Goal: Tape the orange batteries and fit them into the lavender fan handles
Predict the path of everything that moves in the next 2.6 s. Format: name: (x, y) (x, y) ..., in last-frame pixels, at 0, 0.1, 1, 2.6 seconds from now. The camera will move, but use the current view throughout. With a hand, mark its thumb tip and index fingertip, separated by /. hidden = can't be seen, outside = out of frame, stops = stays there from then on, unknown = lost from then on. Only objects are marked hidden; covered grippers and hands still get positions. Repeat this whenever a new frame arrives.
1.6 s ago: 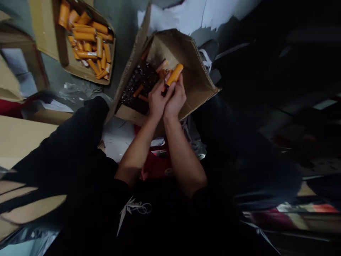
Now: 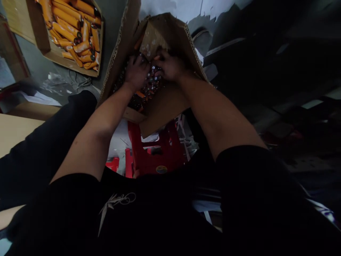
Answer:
left hand: (153, 82)/(153, 70) (152, 79)/(153, 67) (162, 68)/(154, 69) (153, 80)/(156, 77)
right hand: (153, 75)/(153, 66) (155, 68)/(153, 62) unknown

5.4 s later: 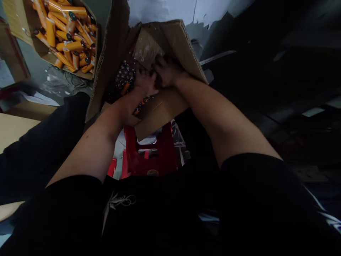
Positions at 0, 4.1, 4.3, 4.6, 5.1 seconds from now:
left hand: (166, 93)/(155, 76) (19, 38)/(50, 35) (35, 39)/(36, 29) (144, 103)/(148, 91) (140, 103)/(144, 95)

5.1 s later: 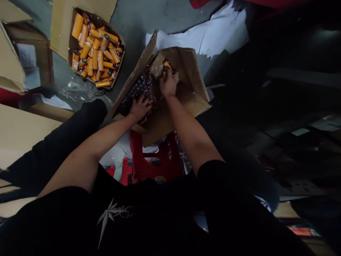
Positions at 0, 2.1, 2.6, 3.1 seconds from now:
shallow cardboard tray of orange batteries: (96, 50) (100, 55) (53, 88) hidden
left hand: (149, 112)/(153, 105) (94, 77)/(92, 74) unknown

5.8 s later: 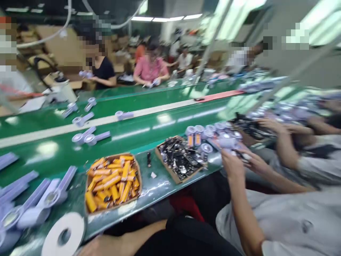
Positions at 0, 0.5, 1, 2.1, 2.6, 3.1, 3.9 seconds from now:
white foam tape roll: (64, 235) (64, 235) hidden (65, 214) (102, 192) (113, 212) (113, 212)
orange battery: hidden (86, 247) (125, 221) (88, 198) (157, 136) (135, 126) hidden
lavender handheld fan body: (97, 137) (97, 137) (97, 137) (97, 137) (97, 137) (127, 134) (130, 134)
right hand: outside outside/(81, 231) (123, 230)/(127, 205) (69, 216)/(72, 195) (141, 139)/(150, 126) (128, 127)/(131, 119) (129, 135)/(131, 133)

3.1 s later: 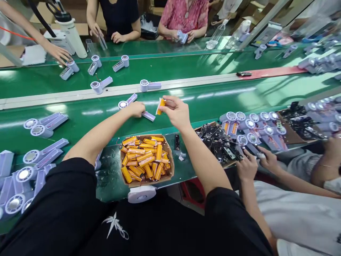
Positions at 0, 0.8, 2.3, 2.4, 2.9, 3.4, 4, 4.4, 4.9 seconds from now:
white foam tape roll: (142, 193) (142, 193) (118, 209) (115, 210) (120, 205) (118, 202) (141, 161) stops
orange battery: (160, 107) hidden (170, 114) stops
orange battery: hidden hidden hidden (138, 191) (117, 240) (129, 218) (208, 182) (206, 159) (147, 108)
lavender handheld fan body: (145, 114) (149, 115) (165, 112) stops
lavender handheld fan body: (127, 102) (127, 102) (127, 102) (127, 102) (127, 102) (127, 102) (127, 102) (147, 105) (138, 112)
left hand: (141, 117)/(142, 115) (149, 108)/(151, 106) (112, 218)/(111, 207) (111, 218)/(111, 207) (120, 210)/(120, 202) (117, 203)/(115, 189) (155, 118)/(154, 109) (142, 111)/(144, 107) (138, 108)/(139, 108)
right hand: (158, 110)/(161, 99) (150, 117)/(150, 113) (139, 173)/(138, 169) (140, 173)/(139, 166) (134, 203)/(126, 193) (142, 195)/(148, 167) (197, 173)/(207, 165) (193, 160)/(202, 147) (146, 111)/(146, 104)

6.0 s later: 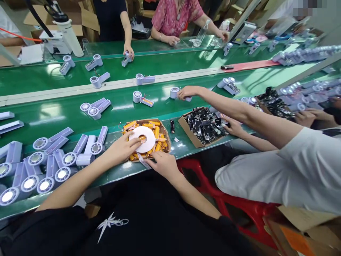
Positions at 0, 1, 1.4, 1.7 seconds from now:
white foam tape roll: (142, 139) (119, 147) (127, 153) (132, 157)
orange battery: hidden (161, 129) (152, 136) (144, 142)
left hand: (132, 149)/(143, 145) (117, 158)/(123, 149) (123, 164)/(130, 156) (124, 165)/(134, 161)
right hand: (145, 161)/(150, 158) (157, 126)/(156, 125) (156, 141)/(161, 135) (147, 149)/(153, 145)

